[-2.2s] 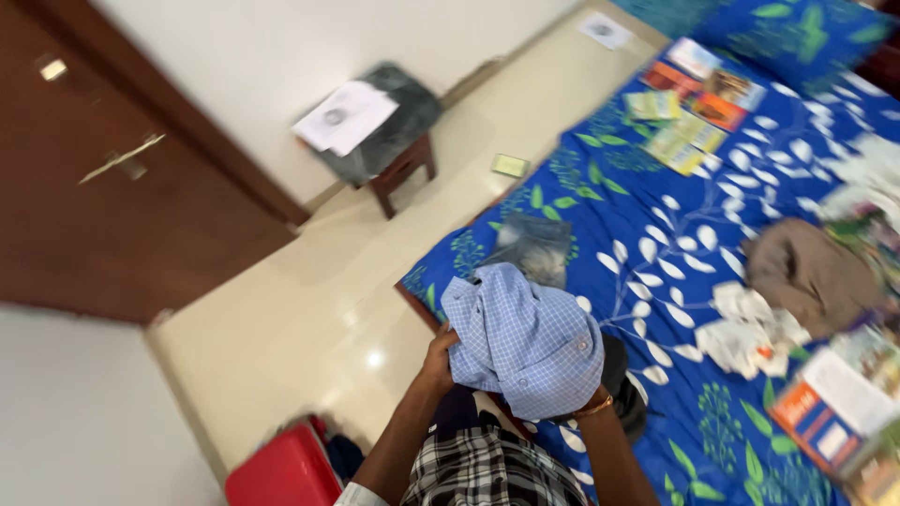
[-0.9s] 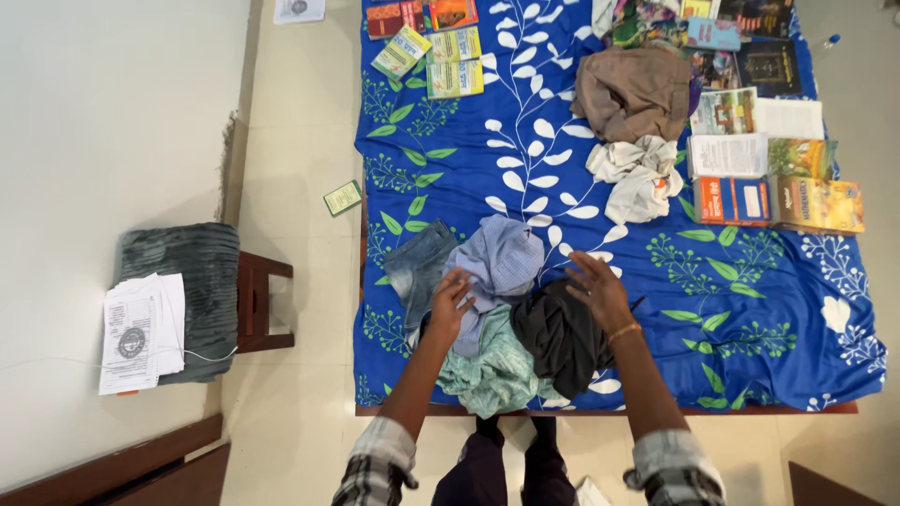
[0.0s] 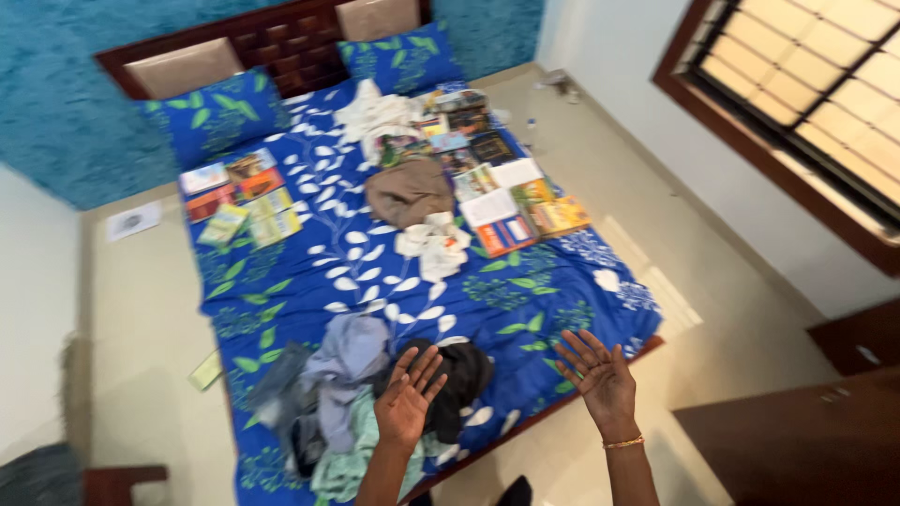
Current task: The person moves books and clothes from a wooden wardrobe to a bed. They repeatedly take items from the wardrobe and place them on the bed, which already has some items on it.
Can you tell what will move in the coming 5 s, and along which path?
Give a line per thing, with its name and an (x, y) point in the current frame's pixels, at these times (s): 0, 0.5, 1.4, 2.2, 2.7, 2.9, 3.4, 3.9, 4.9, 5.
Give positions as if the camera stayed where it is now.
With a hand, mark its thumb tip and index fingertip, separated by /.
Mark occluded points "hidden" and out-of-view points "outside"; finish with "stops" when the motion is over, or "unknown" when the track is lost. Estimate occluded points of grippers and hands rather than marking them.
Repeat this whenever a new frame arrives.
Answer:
left hand: (403, 373)/(416, 348) (569, 333)/(582, 315) (769, 170)/(779, 163) (862, 78)/(866, 73) outside outside outside outside outside outside
right hand: (618, 342)/(579, 329) (821, 374)/(777, 345) outside outside outside outside outside outside outside outside

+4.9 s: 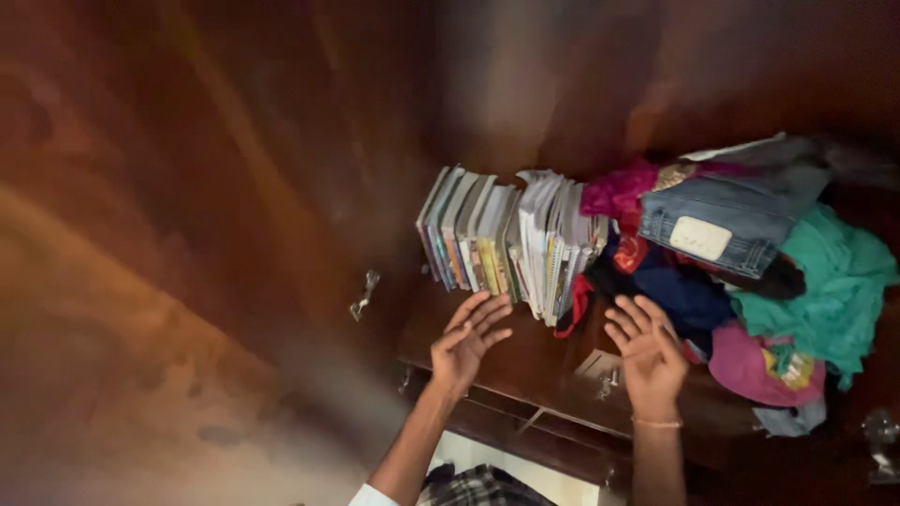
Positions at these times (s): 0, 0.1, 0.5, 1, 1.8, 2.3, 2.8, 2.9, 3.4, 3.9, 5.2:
notebook stack with bicycle cover: hidden hidden hidden hidden (582, 268) (546, 300) (455, 315) (456, 344) (505, 472) outside outside
left hand: (467, 324)/(487, 291) (478, 303)/(497, 272) (568, 280)/(578, 236) (570, 290)/(579, 239) (573, 307)/(578, 248) (544, 377)/(543, 355) (449, 370)/(445, 343) (443, 398)/(434, 357) (460, 494)/(463, 442) outside outside
right hand: (662, 322)/(639, 296) (646, 300)/(633, 281) (606, 237)/(616, 225) (593, 230)/(603, 237) (576, 322)/(578, 309) (499, 347)/(519, 333) (551, 398)/(549, 383) (572, 398)/(560, 383) (609, 477)/(554, 464) outside outside

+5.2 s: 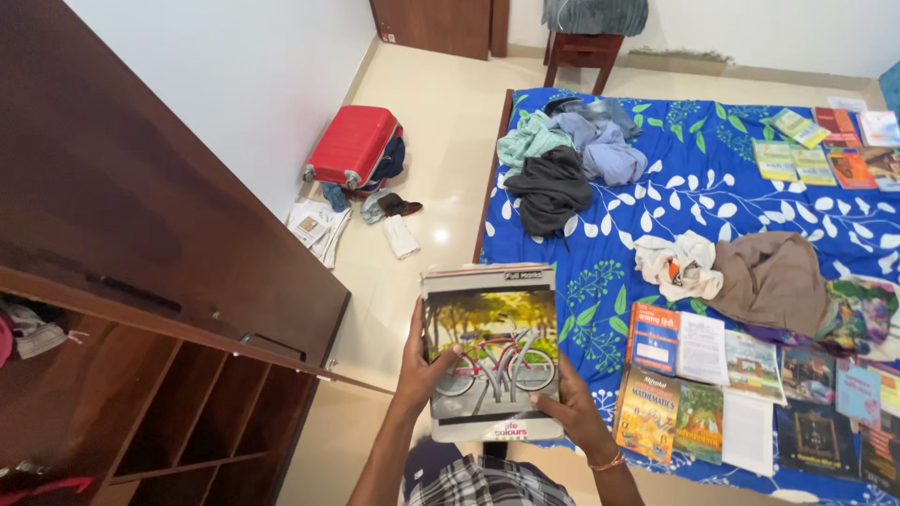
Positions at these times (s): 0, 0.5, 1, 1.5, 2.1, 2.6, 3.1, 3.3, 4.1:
notebook stack with bicycle cover: (491, 351) (539, 240) (490, 145) (447, 74) (457, 2) outside outside outside outside
left hand: (458, 346)/(425, 296) (509, 255)/(479, 198) (463, 165)/(470, 123) (424, 96)/(430, 60) (434, 15)/outside outside outside outside outside
right hand: (532, 398)/(542, 342) (561, 284)/(590, 245) (494, 171)/(539, 134) (459, 99)/(465, 67) (472, 31)/(474, 6) outside outside outside outside

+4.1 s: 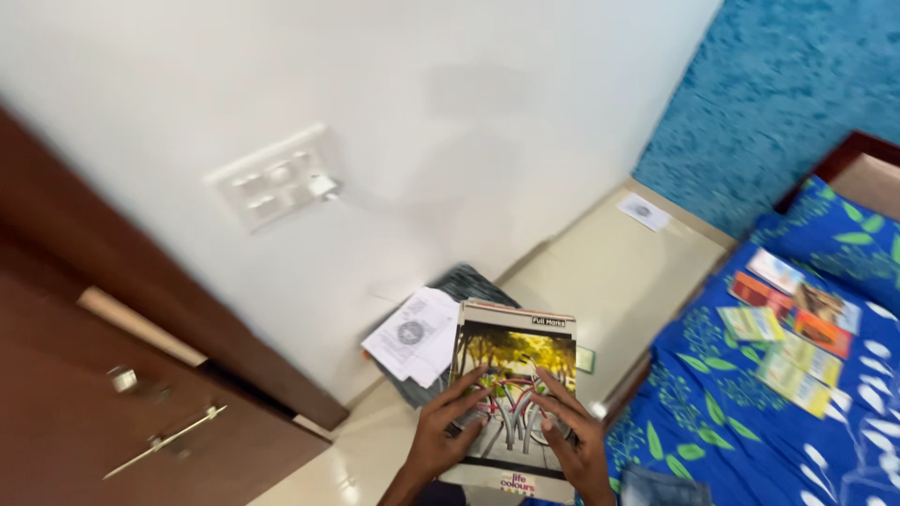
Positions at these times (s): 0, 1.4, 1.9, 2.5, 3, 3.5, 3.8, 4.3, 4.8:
notebook stack with bicycle cover: (512, 401) (783, 270) (839, 303) (799, 371) (768, 409) (779, 418) stops
left hand: (483, 424)/(491, 389) (776, 231)/(810, 208) (844, 261)/(886, 247) (822, 329)/(860, 338) (782, 370)/(813, 385) (824, 350)/(845, 365) (856, 347)/(865, 366) (873, 373)/(867, 399) (821, 443)/(799, 472)
right hand: (544, 419)/(535, 398) (803, 277)/(820, 252) (862, 305)/(893, 286) (814, 365)/(830, 370) (783, 406)/(797, 414) (835, 393)/(843, 405) (849, 405)/(853, 413) (769, 428)/(779, 441) (729, 457)/(747, 490)

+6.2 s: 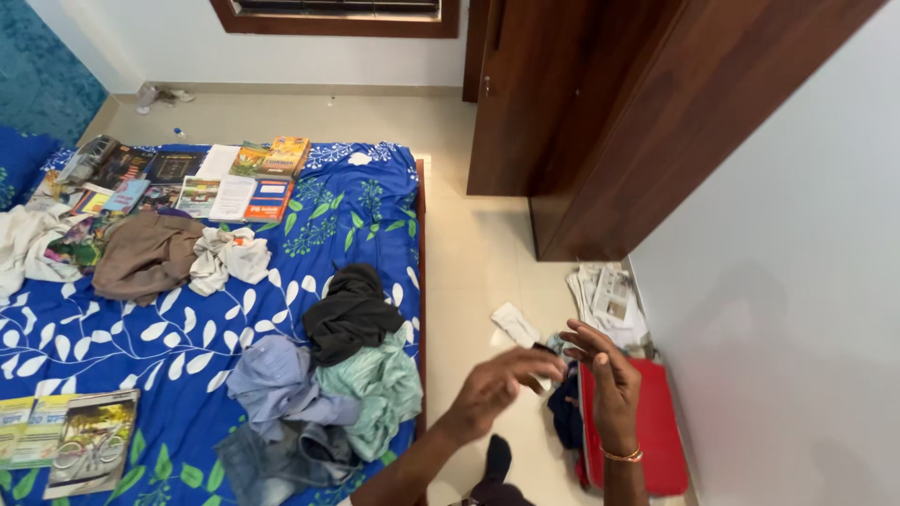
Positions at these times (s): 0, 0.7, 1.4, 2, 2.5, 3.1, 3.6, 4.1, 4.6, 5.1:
left hand: (513, 381)/(558, 371) (661, 222)/(695, 233) (502, 8)/(510, 22) outside outside outside outside outside outside outside
right hand: (599, 351)/(580, 325) (614, 200)/(586, 193) (507, 23)/(492, 27) outside outside outside outside outside outside outside

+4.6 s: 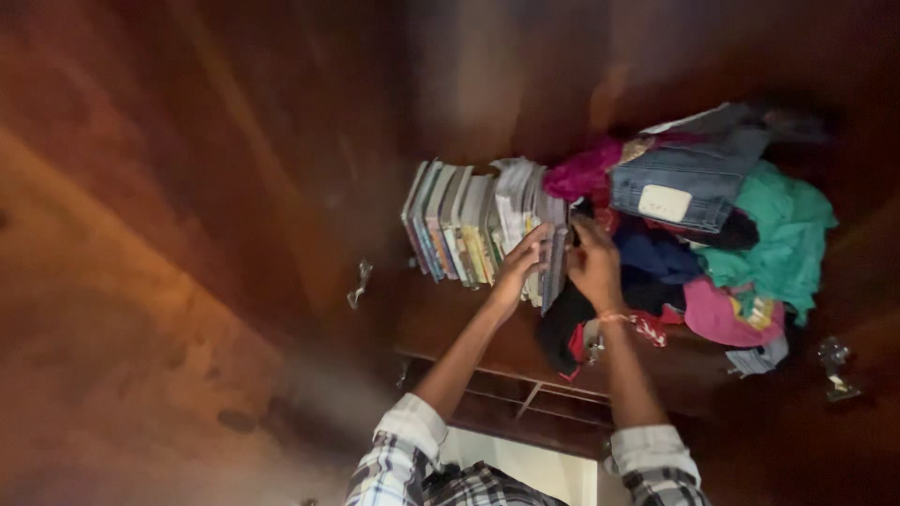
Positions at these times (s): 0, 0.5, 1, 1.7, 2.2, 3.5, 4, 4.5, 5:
white spiral-bound SRG Graphics book: (553, 246) (556, 225) (555, 230) (550, 242) (533, 240) (482, 251) (532, 347) (584, 493) outside
book with colourful grid cover: hidden hidden hidden hidden (519, 323) (501, 373) (497, 354) (493, 335) (493, 335)
left hand: (535, 243)/(546, 226) (544, 243)/(553, 226) (537, 247)/(548, 225) (548, 305)/(544, 278) (510, 251)/(506, 231) (430, 256)/(422, 230) (468, 265)/(481, 245) (563, 403)/(612, 386) outside
right hand: (574, 249)/(573, 220) (555, 244)/(558, 243) (549, 274)/(556, 275) (537, 296)/(541, 290) (502, 329)/(512, 293) (494, 352)/(504, 331) (647, 431)/(610, 381) outside outside

